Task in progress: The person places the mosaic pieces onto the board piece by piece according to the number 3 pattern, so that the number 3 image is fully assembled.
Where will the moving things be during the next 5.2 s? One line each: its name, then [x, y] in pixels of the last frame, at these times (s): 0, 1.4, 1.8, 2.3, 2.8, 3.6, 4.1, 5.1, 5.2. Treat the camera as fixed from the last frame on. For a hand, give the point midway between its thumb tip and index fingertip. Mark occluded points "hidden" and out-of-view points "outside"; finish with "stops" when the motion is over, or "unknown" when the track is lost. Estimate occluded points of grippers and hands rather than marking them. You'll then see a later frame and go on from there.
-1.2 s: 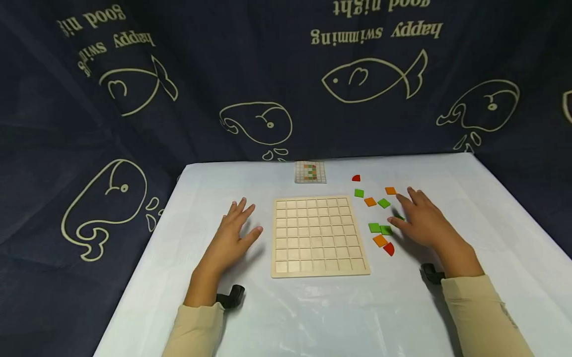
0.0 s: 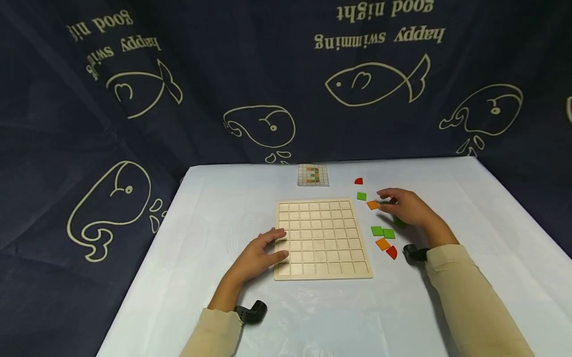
orange square tile: [373, 205] [372, 205] [372, 204] [371, 205] [370, 205] [352, 197] [337, 199] [309, 208] [306, 208]
left hand: [287, 245] [289, 256] [290, 256] unknown
right hand: [380, 200] [373, 202] [373, 204] [373, 204] [373, 204] [355, 197] [339, 199] [309, 207] [308, 208]

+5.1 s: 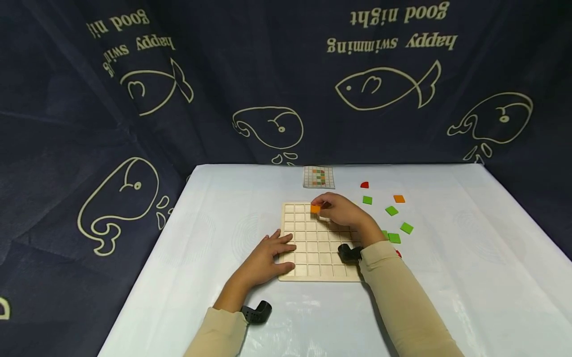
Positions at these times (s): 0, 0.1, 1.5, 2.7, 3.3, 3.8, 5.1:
right hand: [316, 209] [314, 210] [310, 217] [355, 194] [369, 197] stops

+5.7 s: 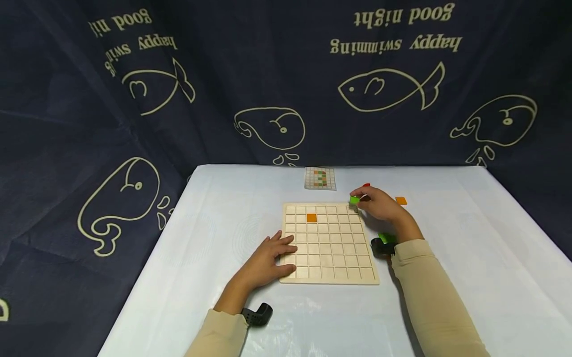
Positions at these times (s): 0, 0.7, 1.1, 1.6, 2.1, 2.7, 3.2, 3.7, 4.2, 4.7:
green square tile: [354, 200] [330, 207] [324, 213] [322, 217] stops
right hand: [355, 200] [332, 206] [325, 213] [322, 217] [323, 218] [323, 217] [325, 214] [339, 204] [360, 190] [367, 185]

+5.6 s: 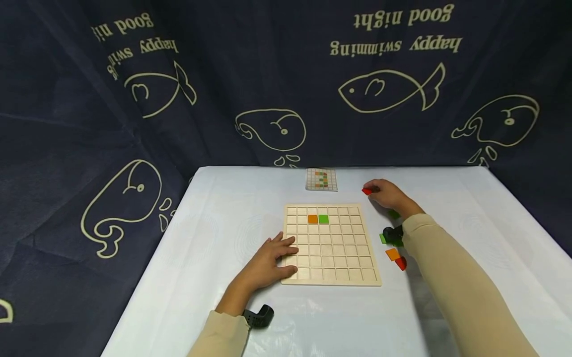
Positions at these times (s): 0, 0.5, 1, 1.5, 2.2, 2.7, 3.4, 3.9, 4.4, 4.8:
red quarter-circle tile: [366, 191] [366, 193] [367, 193] [367, 193] [366, 191] [354, 198] [344, 208] [338, 211] [333, 215] [333, 219]
right hand: [369, 192] [367, 195] [367, 194] [367, 193] [364, 192] [353, 200] [343, 208] [337, 213] [333, 219] [333, 220]

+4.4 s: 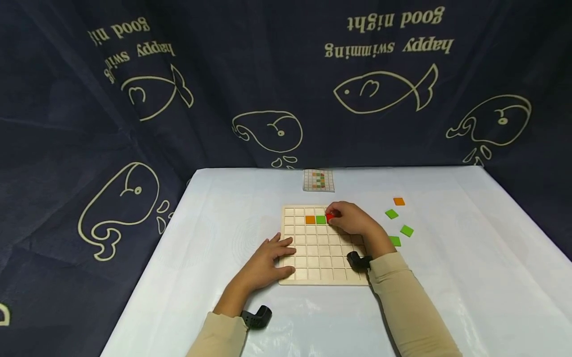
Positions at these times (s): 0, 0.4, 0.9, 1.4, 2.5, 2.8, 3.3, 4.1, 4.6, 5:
green square tile: [391, 214] [391, 214] [391, 214] [391, 214] [391, 214] [391, 213] [391, 213] [389, 212] [379, 214] [366, 216]
right hand: [330, 219] [330, 220] [331, 215] [353, 205] [392, 208] [394, 212] [392, 214] [392, 213] [380, 213] [368, 217]

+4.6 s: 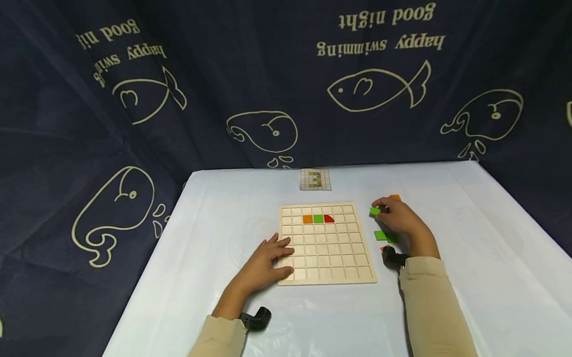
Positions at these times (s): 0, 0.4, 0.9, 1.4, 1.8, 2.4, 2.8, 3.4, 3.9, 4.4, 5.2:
green square tile: [375, 211] [363, 214] [344, 219] [333, 225] [330, 227] stops
right hand: [377, 211] [364, 215] [347, 220] [335, 224] [331, 227] [331, 227] [344, 215] [384, 205] [397, 196] [397, 197] [396, 201]

